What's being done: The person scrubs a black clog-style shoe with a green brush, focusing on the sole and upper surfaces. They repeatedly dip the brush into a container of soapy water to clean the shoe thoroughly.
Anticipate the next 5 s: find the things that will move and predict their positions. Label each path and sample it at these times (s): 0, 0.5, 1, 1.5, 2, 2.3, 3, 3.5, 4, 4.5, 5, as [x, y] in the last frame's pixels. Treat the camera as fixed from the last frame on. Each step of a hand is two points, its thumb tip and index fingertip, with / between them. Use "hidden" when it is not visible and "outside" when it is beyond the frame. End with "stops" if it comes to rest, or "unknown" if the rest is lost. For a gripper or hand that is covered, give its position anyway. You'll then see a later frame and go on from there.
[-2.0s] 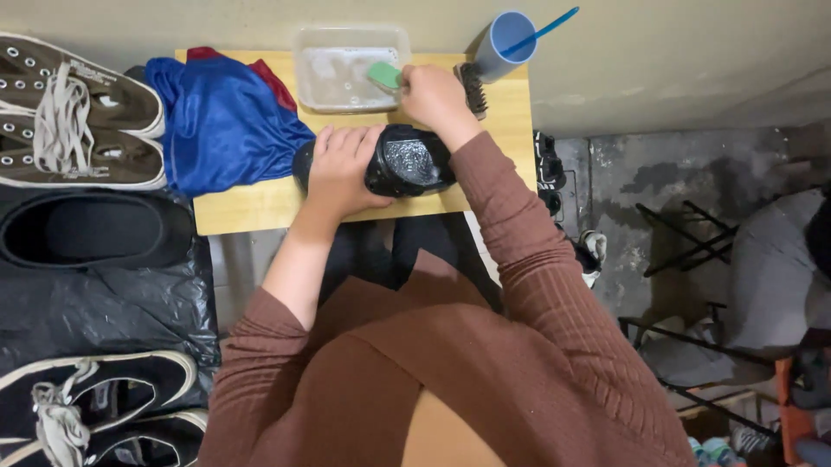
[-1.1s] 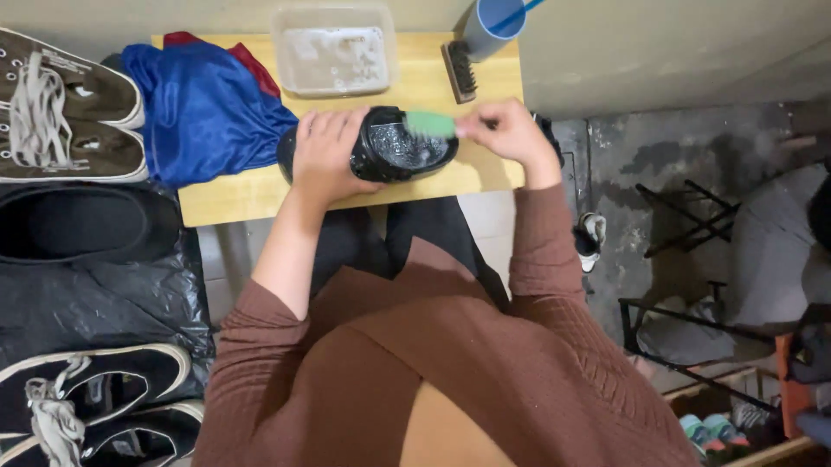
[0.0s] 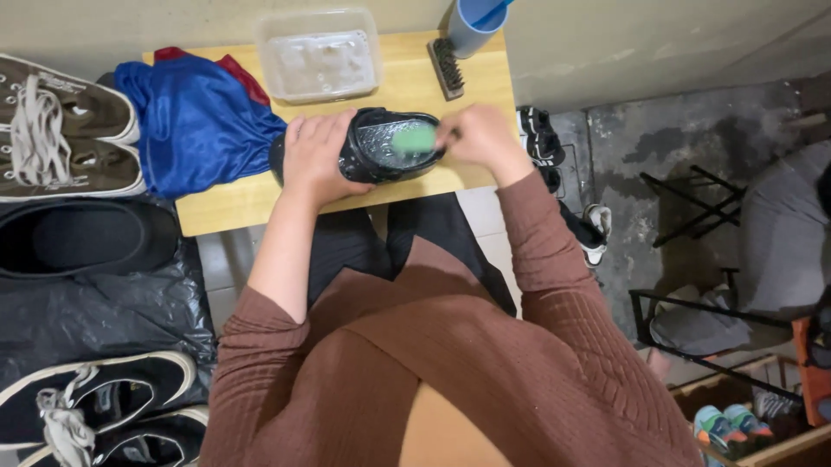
green scrub brush: [421, 139] [386, 141] [391, 145] [389, 142] [386, 139] [395, 151] [406, 133] [389, 149] [423, 124] [420, 157] [437, 150]
right hand: [441, 137]/[440, 143] [399, 148]/[397, 149] [405, 141]/[405, 142] [370, 154]/[376, 155] [405, 130]/[399, 142] [431, 142]/[410, 152] [424, 134]/[438, 139] [409, 150]/[406, 155] [449, 120]/[439, 124] [437, 154]/[451, 164] [464, 143]/[453, 151]

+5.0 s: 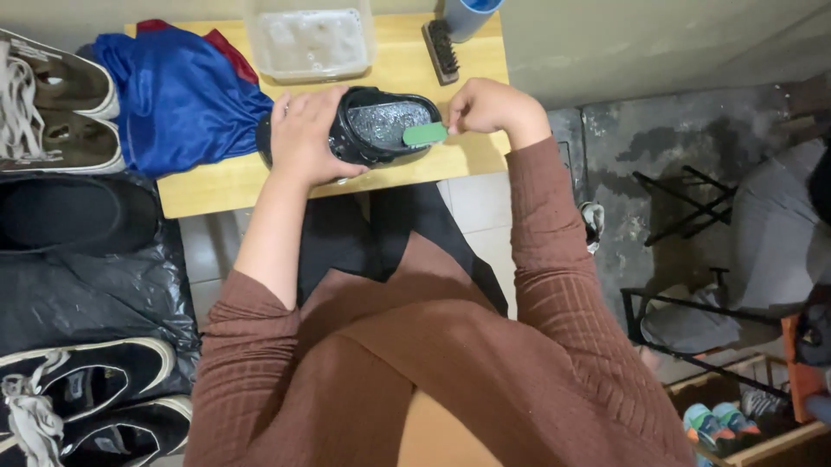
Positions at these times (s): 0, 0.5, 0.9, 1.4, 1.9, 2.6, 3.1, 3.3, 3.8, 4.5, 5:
green scrub brush: [431, 132] [417, 127] [395, 109] [400, 101] [370, 106] [363, 106] [384, 108] [415, 104] [381, 120] [386, 137] [373, 135]
right hand: [459, 125]/[448, 133] [439, 116]/[445, 129] [415, 109]/[411, 117] [425, 100]/[432, 98] [387, 102]/[389, 107] [392, 104]/[389, 110] [435, 110]/[425, 112] [435, 108]/[451, 109] [382, 119]/[396, 116] [395, 132]/[406, 127] [366, 137]/[379, 139]

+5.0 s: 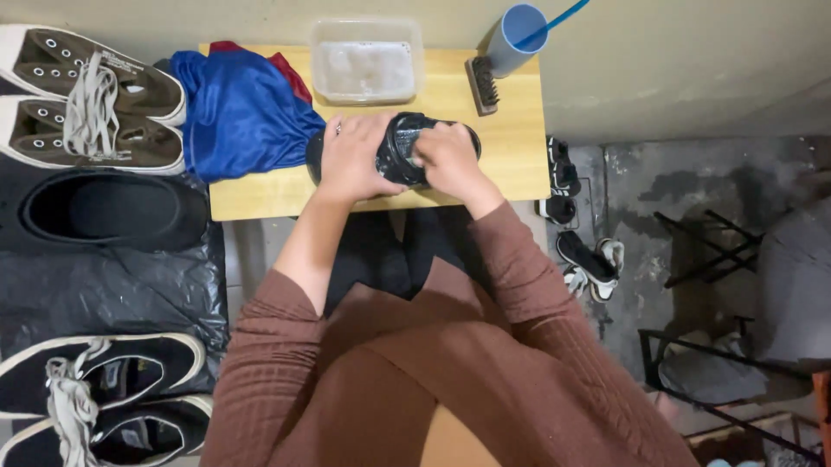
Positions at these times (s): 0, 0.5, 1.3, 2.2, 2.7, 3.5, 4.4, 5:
green scrub brush: [415, 158] [434, 158] [412, 160] [411, 159] [413, 143] [462, 159] [334, 168] [343, 174]
left hand: [404, 192]/[393, 114] [400, 190]/[391, 110] [403, 192]/[394, 115] [402, 192]/[392, 120] [405, 190]/[392, 121] [363, 208]/[308, 135] [361, 200]/[315, 134] [355, 197]/[315, 132]
right hand: [409, 160]/[421, 163] [450, 157]/[459, 156] [415, 159]/[425, 157] [416, 159]/[418, 156] [425, 143]/[428, 147] [491, 164]/[492, 174] [364, 177]/[371, 183] [371, 183]/[385, 198]

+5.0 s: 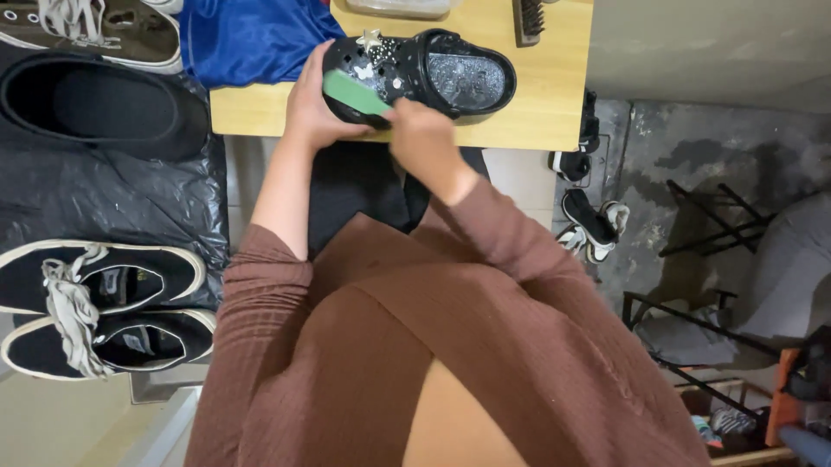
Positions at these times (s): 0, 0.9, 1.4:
green scrub brush: [361, 96] [437, 136] [418, 138]
left hand: [371, 125]/[333, 42] [363, 128]/[331, 39] [362, 100]/[334, 47]
right hand: [390, 110]/[403, 130] [463, 139]/[474, 147] [447, 144]/[446, 148]

